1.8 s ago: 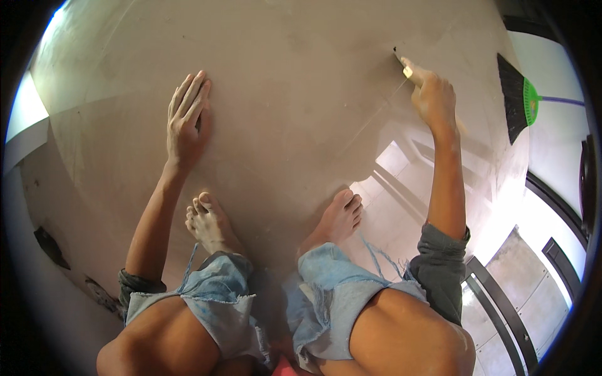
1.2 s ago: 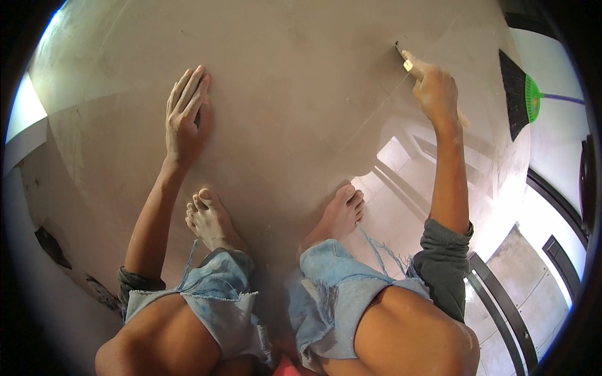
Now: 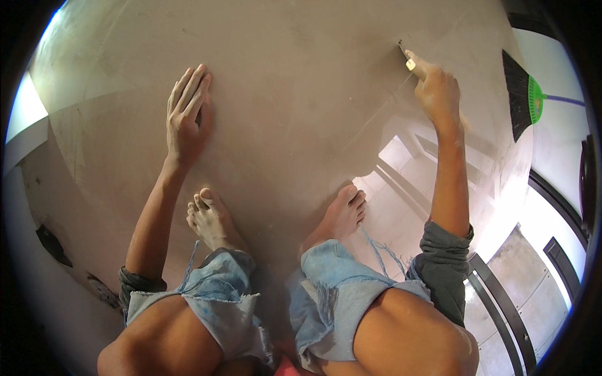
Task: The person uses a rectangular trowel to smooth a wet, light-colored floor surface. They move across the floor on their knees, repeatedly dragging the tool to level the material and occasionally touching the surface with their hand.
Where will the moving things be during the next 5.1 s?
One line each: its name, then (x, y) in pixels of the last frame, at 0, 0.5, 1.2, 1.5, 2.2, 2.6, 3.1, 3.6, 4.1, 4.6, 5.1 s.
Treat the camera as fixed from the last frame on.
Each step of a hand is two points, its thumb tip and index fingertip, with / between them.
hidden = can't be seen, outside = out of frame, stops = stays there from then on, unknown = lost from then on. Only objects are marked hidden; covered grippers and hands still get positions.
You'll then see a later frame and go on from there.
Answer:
rectangular steel trowel with wooden grip: (423, 76) (422, 79) (422, 76) (419, 77) (428, 69) (196, 128) (196, 125) (211, 124) stops
left hand: (203, 97)/(211, 74) (203, 96)/(210, 74) (203, 97)/(211, 73) (203, 97)/(210, 74) (209, 100)/(213, 77) (265, 167)/(235, 127) (217, 168)/(205, 135) (225, 167)/(217, 132) (225, 166)/(220, 133) (223, 173)/(216, 137) (224, 179)/(217, 138)
right hand: (425, 79)/(410, 54) (425, 79)/(409, 53) (423, 78)/(410, 53) (421, 75)/(409, 50) (412, 63)/(409, 45) (189, 137)/(184, 93) (397, 53)/(404, 42) (387, 45)/(420, 49) (389, 45)/(411, 47) (392, 43)/(416, 47) (392, 44)/(417, 45)

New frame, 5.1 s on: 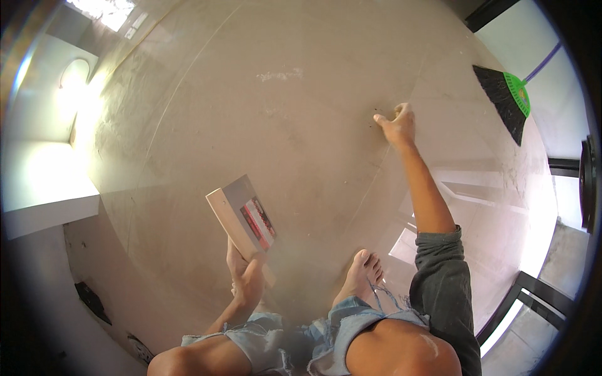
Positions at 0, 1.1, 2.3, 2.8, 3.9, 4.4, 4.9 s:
rectangular steel trowel with wooden grip: (244, 220) (245, 210) (338, 207) (369, 243) (329, 238) (287, 239) (279, 253)
left hand: (258, 256)/(250, 228) (263, 238)/(251, 214) (212, 217)/(205, 199) (208, 213)/(202, 197) (211, 219)/(200, 198) (260, 248)/(273, 227) (265, 254)/(276, 238)
right hand: (374, 118)/(396, 109) (280, 159)/(285, 130) (335, 223)/(317, 216) (357, 253)/(346, 245) (314, 244)/(308, 221) (304, 265)/(300, 239) (302, 271)/(296, 250)

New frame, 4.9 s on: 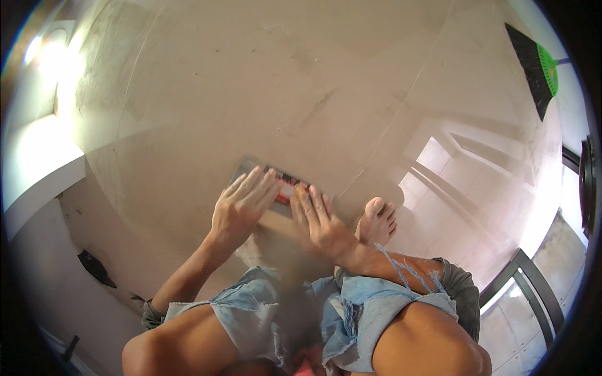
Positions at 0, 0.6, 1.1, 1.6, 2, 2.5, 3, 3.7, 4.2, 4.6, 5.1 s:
rectangular steel trowel with wooden grip: (280, 196) (342, 84) (351, 81) (328, 96) (343, 31) (260, 84) (275, 80) (291, 20) outside (257, 11) (192, 98)
left hand: (264, 197)/(276, 177) (307, 91)/(334, 72) (298, 122)/(324, 90) (183, 158)/(171, 140) (188, 155)/(177, 137) (179, 161)/(164, 144) (173, 168)/(163, 152) (177, 166)/(172, 150) (178, 165)/(175, 148) (176, 166)/(172, 150) (167, 173)/(158, 158)
right hand: (306, 217)/(301, 192) (370, 122)/(362, 84) (374, 103)/(376, 75) (344, 132)/(343, 101) (359, 76)/(355, 47) (293, 99)/(281, 75) (308, 62)/(293, 47) (331, 4)/outside outside (301, 14)/outside (217, 82)/(207, 71)

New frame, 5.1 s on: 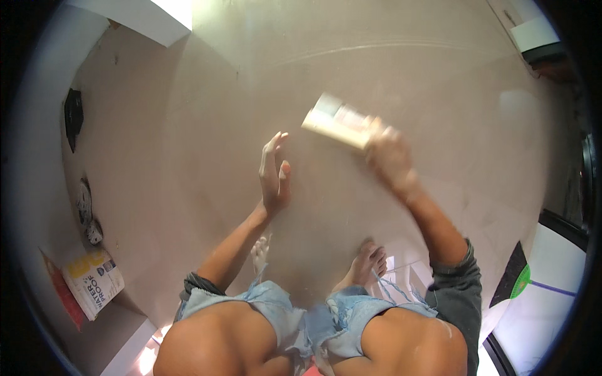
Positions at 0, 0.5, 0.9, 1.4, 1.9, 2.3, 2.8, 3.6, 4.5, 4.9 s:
rectangular steel trowel with wooden grip: (344, 124) (408, 87) (356, 152) (445, 109) (378, 70) (352, 82) (369, 87) (397, 182) (364, 219) (373, 205)
left hand: (287, 162)/(280, 135) (299, 161)/(292, 135) (301, 160)/(303, 139) (291, 131)/(286, 107) (294, 129)/(289, 105) unknown
right hand: (374, 140)/(375, 125) (420, 111)/(425, 111) (392, 166)/(396, 144) (436, 98)/(454, 98) (354, 69)/(381, 58) (337, 74)/(366, 65) (351, 80)/(381, 76) (386, 173)/(410, 177) (372, 205)/(401, 205) (386, 194)/(414, 196)

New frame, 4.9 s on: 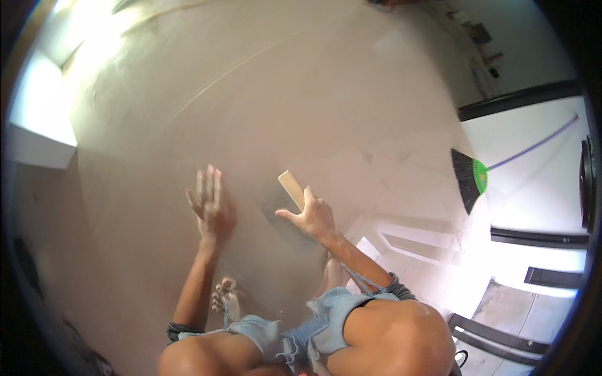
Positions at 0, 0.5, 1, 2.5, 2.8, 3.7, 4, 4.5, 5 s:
rectangular steel trowel with wooden grip: (293, 212) (408, 183) (383, 131) (318, 69) (324, 71) (407, 182) (379, 148) (300, 108) (291, 87)
left hand: (226, 194)/(216, 173) (242, 212)/(242, 187) (227, 250)/(220, 230) (269, 104)/(260, 79) (274, 102)/(263, 78) (262, 92)/(252, 73) (257, 91)/(249, 71) (260, 88)/(251, 69) (268, 115)/(273, 91)
right hand: (296, 197)/(323, 184) (401, 171)/(417, 182) (377, 121)/(394, 120) (317, 62)/(334, 56) (322, 65)/(341, 60) (400, 162)/(415, 174) (366, 131)/(383, 148) (298, 107)/(324, 106) (292, 81)/(317, 83)

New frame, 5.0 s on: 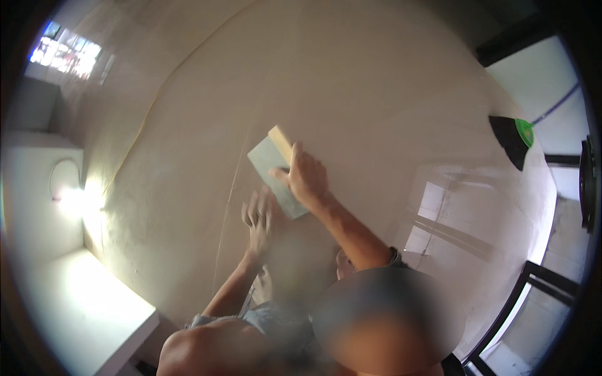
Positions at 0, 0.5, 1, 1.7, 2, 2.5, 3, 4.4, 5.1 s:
rectangular steel trowel with wooden grip: (283, 172) (428, 215) (427, 163) (396, 132) (314, 205) (258, 192) (247, 182) (271, 163) (378, 228)
left hand: (281, 218)/(269, 198) (277, 216)/(280, 189) (243, 193)/(238, 170) (212, 209)/(197, 192) (216, 228)/(196, 210) (205, 303)/(181, 289) (219, 312)/(207, 298) (225, 312)/(222, 299) (251, 240)/(254, 215)
right hand: (279, 167)/(306, 142) (427, 202)/(453, 202) (415, 152)/(440, 152) (374, 126)/(404, 122) (309, 208)/(324, 190) (256, 194)/(280, 177) (243, 178)/(268, 160) (266, 186)/(246, 175) (371, 234)/(378, 207)

